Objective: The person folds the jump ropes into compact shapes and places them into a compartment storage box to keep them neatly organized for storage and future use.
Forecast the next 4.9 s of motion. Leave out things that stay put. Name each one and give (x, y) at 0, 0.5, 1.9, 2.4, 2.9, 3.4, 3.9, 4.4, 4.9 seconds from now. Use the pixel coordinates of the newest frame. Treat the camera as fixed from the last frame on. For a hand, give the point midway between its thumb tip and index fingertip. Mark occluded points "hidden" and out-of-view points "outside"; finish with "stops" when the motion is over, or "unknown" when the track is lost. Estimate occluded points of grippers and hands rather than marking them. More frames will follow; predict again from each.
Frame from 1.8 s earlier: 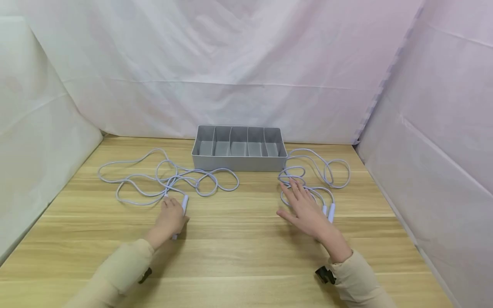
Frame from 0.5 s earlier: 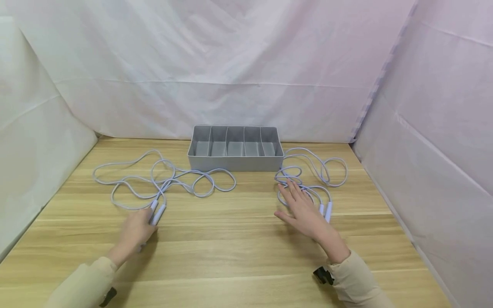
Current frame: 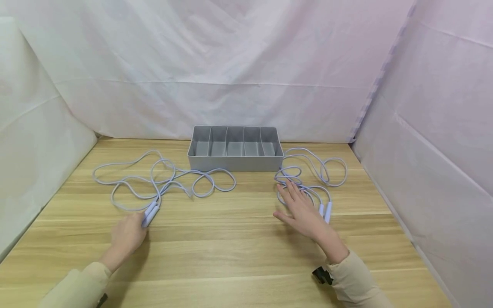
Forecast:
light blue jump rope: (156, 202) (156, 202) (195, 184) (193, 190) (188, 193) (190, 196) (190, 196) (191, 192) (183, 174)
left hand: (141, 230) (142, 226) (198, 190) (194, 197) (189, 202) (191, 206) (190, 208) (190, 205) (182, 188)

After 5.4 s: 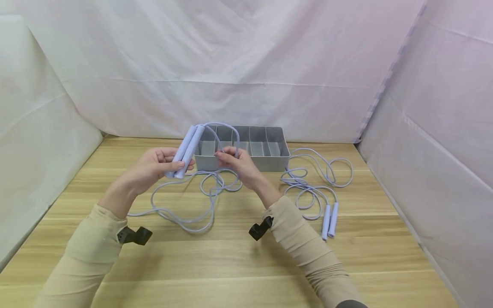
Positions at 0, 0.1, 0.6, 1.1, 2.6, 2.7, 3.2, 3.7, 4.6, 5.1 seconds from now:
light blue jump rope: (187, 150) (186, 150) (164, 143) (161, 141) (195, 180) (195, 182) (199, 189) (201, 183) (192, 173) (190, 175)
left hand: (189, 162) (186, 160) (166, 153) (163, 149) (186, 186) (185, 187) (186, 194) (190, 189) (189, 181) (185, 181)
right hand: (217, 155) (217, 152) (220, 163) (223, 162) (204, 186) (203, 183) (201, 178) (201, 173) (200, 183) (200, 190)

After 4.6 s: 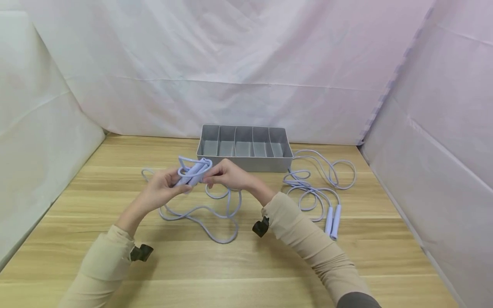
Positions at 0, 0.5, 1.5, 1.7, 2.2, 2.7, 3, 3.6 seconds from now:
light blue jump rope: (195, 173) (194, 175) (162, 149) (152, 145) (129, 125) (142, 131) (175, 157) (210, 199)
left hand: (192, 181) (188, 181) (157, 157) (148, 152) (125, 135) (138, 139) (165, 163) (196, 202)
right hand: (204, 183) (203, 190) (214, 178) (216, 179) (223, 170) (228, 168) (219, 180) (211, 164)

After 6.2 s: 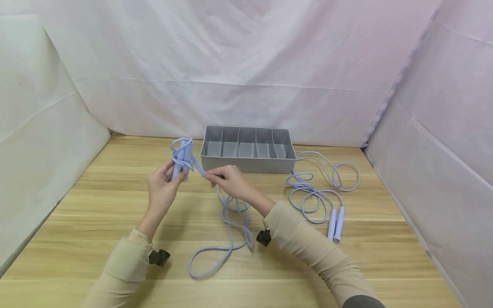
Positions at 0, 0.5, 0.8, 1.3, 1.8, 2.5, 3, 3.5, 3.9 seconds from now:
light blue jump rope: (183, 157) (161, 145) (149, 140) (110, 117) (95, 114) (118, 124) (163, 149) (192, 176) (202, 183)
left hand: (181, 164) (162, 150) (151, 145) (115, 120) (100, 116) (120, 129) (156, 157) (177, 181) (187, 187)
right hand: (204, 177) (202, 173) (202, 179) (209, 179) (216, 192) (224, 197) (221, 215) (227, 195) (229, 165)

